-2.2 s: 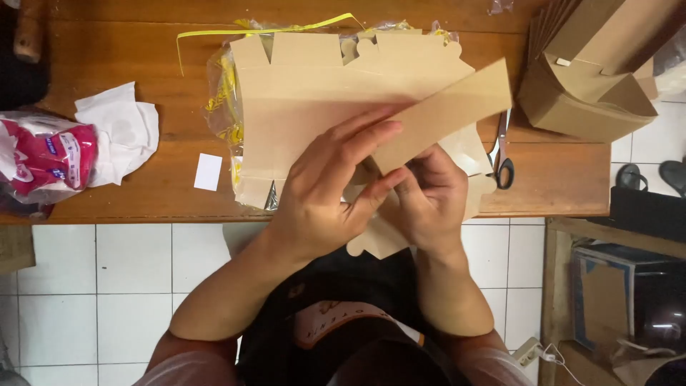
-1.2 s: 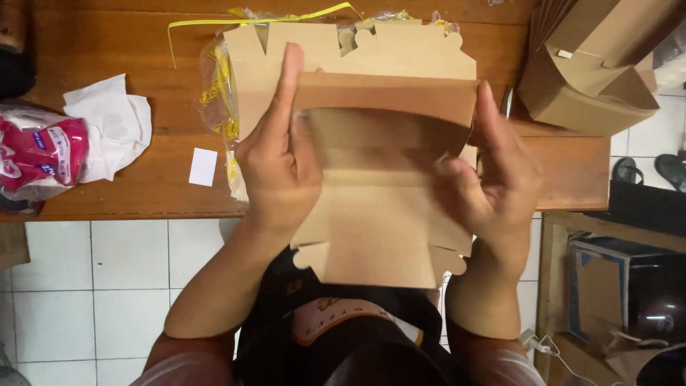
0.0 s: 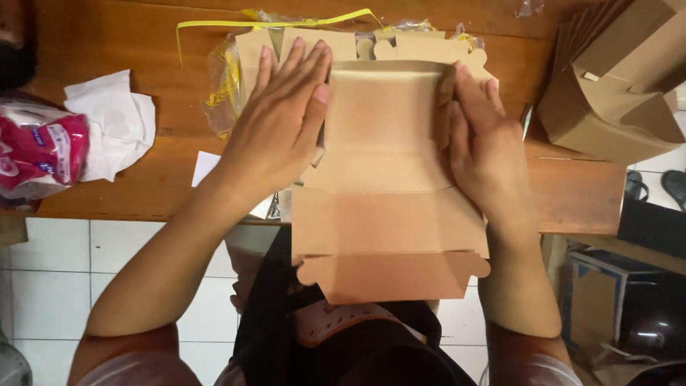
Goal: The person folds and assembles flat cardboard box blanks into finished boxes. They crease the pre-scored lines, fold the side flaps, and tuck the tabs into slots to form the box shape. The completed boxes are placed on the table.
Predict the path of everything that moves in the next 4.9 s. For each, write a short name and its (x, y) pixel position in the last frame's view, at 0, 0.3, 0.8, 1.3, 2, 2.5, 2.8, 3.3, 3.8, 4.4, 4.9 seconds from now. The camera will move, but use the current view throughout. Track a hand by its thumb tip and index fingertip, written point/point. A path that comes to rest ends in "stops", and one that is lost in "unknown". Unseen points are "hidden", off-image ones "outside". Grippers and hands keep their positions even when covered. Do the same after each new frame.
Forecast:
brown cardboard box: (388, 182) (385, 172) (386, 173) (384, 170) (384, 172) (383, 167) (387, 179) (386, 222) (374, 223) (375, 191) (393, 182)
left hand: (325, 89)/(331, 47) (336, 112)/(338, 54) (343, 121)/(345, 76) (341, 98)/(342, 64) (347, 98)/(358, 53) (347, 96)/(364, 41) (348, 112)/(346, 67) (340, 194)/(349, 170) (316, 200)/(324, 172) (329, 201)/(306, 186) (333, 193)/(325, 185)
right hand: (460, 111)/(457, 65) (434, 110)/(428, 69) (425, 125)/(423, 79) (430, 120)/(436, 73) (417, 112)/(422, 65) (409, 95)/(408, 43) (423, 121)/(440, 78) (499, 193)/(476, 186) (428, 211)/(434, 203) (417, 193)/(432, 170) (456, 168)/(481, 135)

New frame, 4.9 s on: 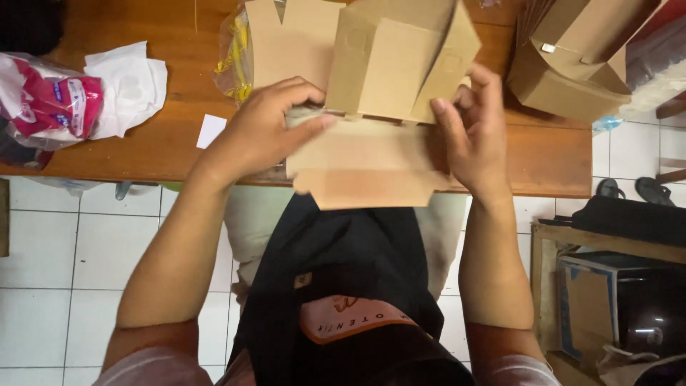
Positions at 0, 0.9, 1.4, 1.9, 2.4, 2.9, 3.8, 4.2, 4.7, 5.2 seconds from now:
brown cardboard box: (384, 113) (404, 37) (399, 2) outside outside (384, 29) (391, 52) (345, 73) (356, 74) (353, 70)
left hand: (331, 118)/(324, 115) (321, 8)/outside outside outside (408, 59)/(392, 47) (468, 133)/(428, 79) (362, 91)/(369, 80) (356, 98)/(359, 98) (368, 103)/(371, 106) (357, 95)/(359, 95)
right hand: (438, 101)/(457, 70) outside outside (428, 10)/(442, 20) (413, 25)/(429, 27) (420, 58)/(414, 45) (404, 75)/(435, 45) (371, 125)/(367, 99) (379, 122)/(375, 112) (365, 117)/(367, 109)

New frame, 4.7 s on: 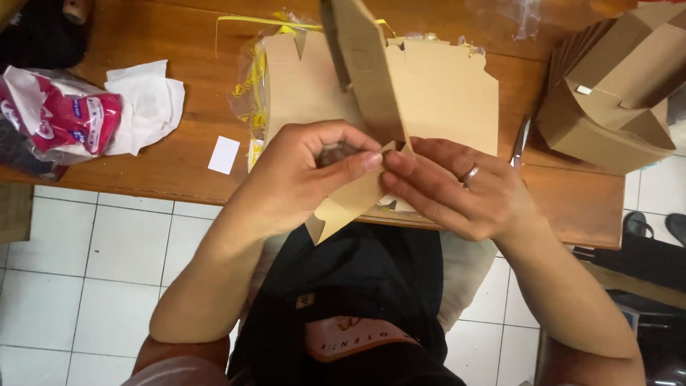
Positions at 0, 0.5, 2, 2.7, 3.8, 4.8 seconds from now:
brown cardboard box: (370, 129) (368, 123) (376, 96) (352, 116) (459, 160) (434, 155)
left hand: (380, 161)/(384, 161) (370, 151)/(372, 147) (370, 116)/(351, 52) (382, 164)/(389, 136) (381, 171)/(390, 152) (474, 151)/(457, 169)
right hand: (391, 180)/(387, 174) (377, 170)/(380, 166) (420, 176)/(429, 120) (412, 153)/(430, 157) (533, 135)/(528, 96) (460, 207)/(495, 128)

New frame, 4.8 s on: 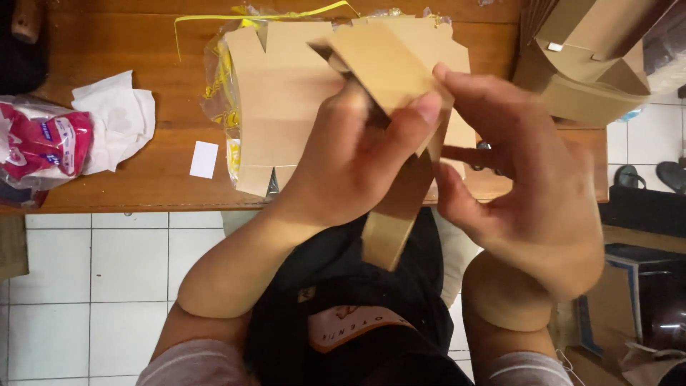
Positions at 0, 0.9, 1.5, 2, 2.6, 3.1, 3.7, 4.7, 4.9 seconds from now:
brown cardboard box: (397, 118) (403, 113) (397, 114) (395, 115) (400, 115) (399, 112) (490, 65) (355, 105) (359, 96)
left hand: (432, 106)/(422, 129) (409, 93)/(381, 121) (408, 112)/(410, 86) (411, 126)/(415, 95) (412, 130)/(414, 105) (423, 116)/(428, 107) (544, 150)/(556, 135) (339, 92)/(312, 110) (351, 69)/(319, 84)
right hand: (432, 169)/(454, 82) (492, 144)/(464, 82) (439, 103)/(457, 76) (434, 105)/(462, 87) (449, 97)/(451, 81) (451, 102)/(463, 79) (588, 122)/(579, 78) (421, 98)/(433, 108) (419, 104)/(445, 90)

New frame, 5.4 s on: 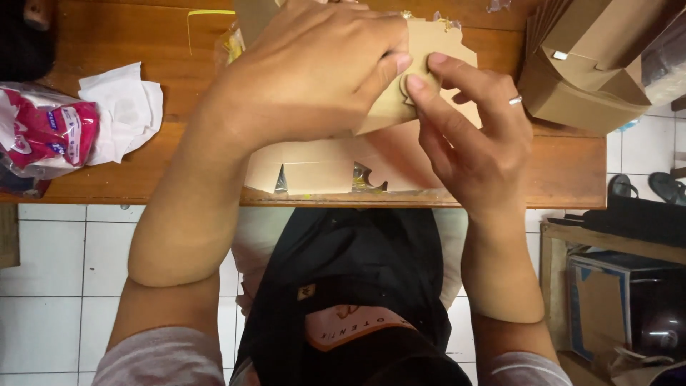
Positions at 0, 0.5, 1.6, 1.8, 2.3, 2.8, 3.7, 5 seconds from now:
brown cardboard box: (381, 96) (388, 93) (399, 119) (413, 119) (435, 140) (422, 96) (648, 83) (618, 55)
left hand: (398, 59)/(365, 69) (397, 63)/(365, 83) (330, 114)/(340, 101) (349, 139)/(365, 118) (344, 93)/(370, 82) (367, 136)/(354, 125) (583, 124)/(553, 51) (583, 73)/(566, 37)
right hand: (440, 91)/(413, 83) (426, 109)/(408, 100) (455, 116)/(455, 92) (463, 107)/(485, 79) (508, 101)/(497, 97) (461, 134)/(483, 132) (667, 113)/outside (663, 75)/(682, 43)

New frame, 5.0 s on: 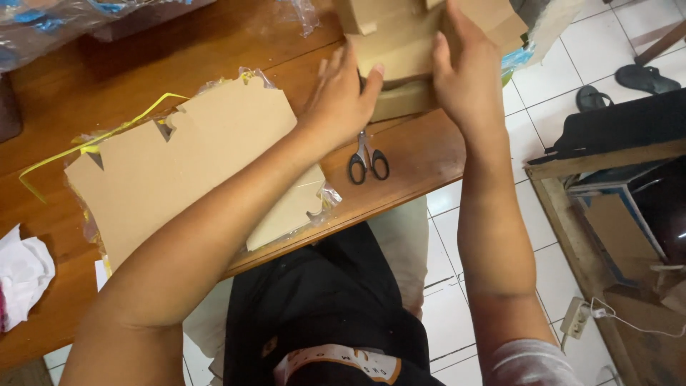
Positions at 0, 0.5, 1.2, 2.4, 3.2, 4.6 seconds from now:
brown cardboard box: (399, 38) (412, 70) (413, 73) (330, 47) stops
left hand: (379, 66)/(359, 37) (396, 123)/(366, 69) (394, 124)/(364, 70) (180, 198)/(142, 170) (185, 202)/(155, 176) (179, 205)/(150, 182)
right hand: (444, 37)/(447, 1) (453, 120)/(464, 62) (439, 118)/(463, 57) (202, 189)/(202, 184) (206, 191)/(206, 190) (211, 186)/(213, 186)

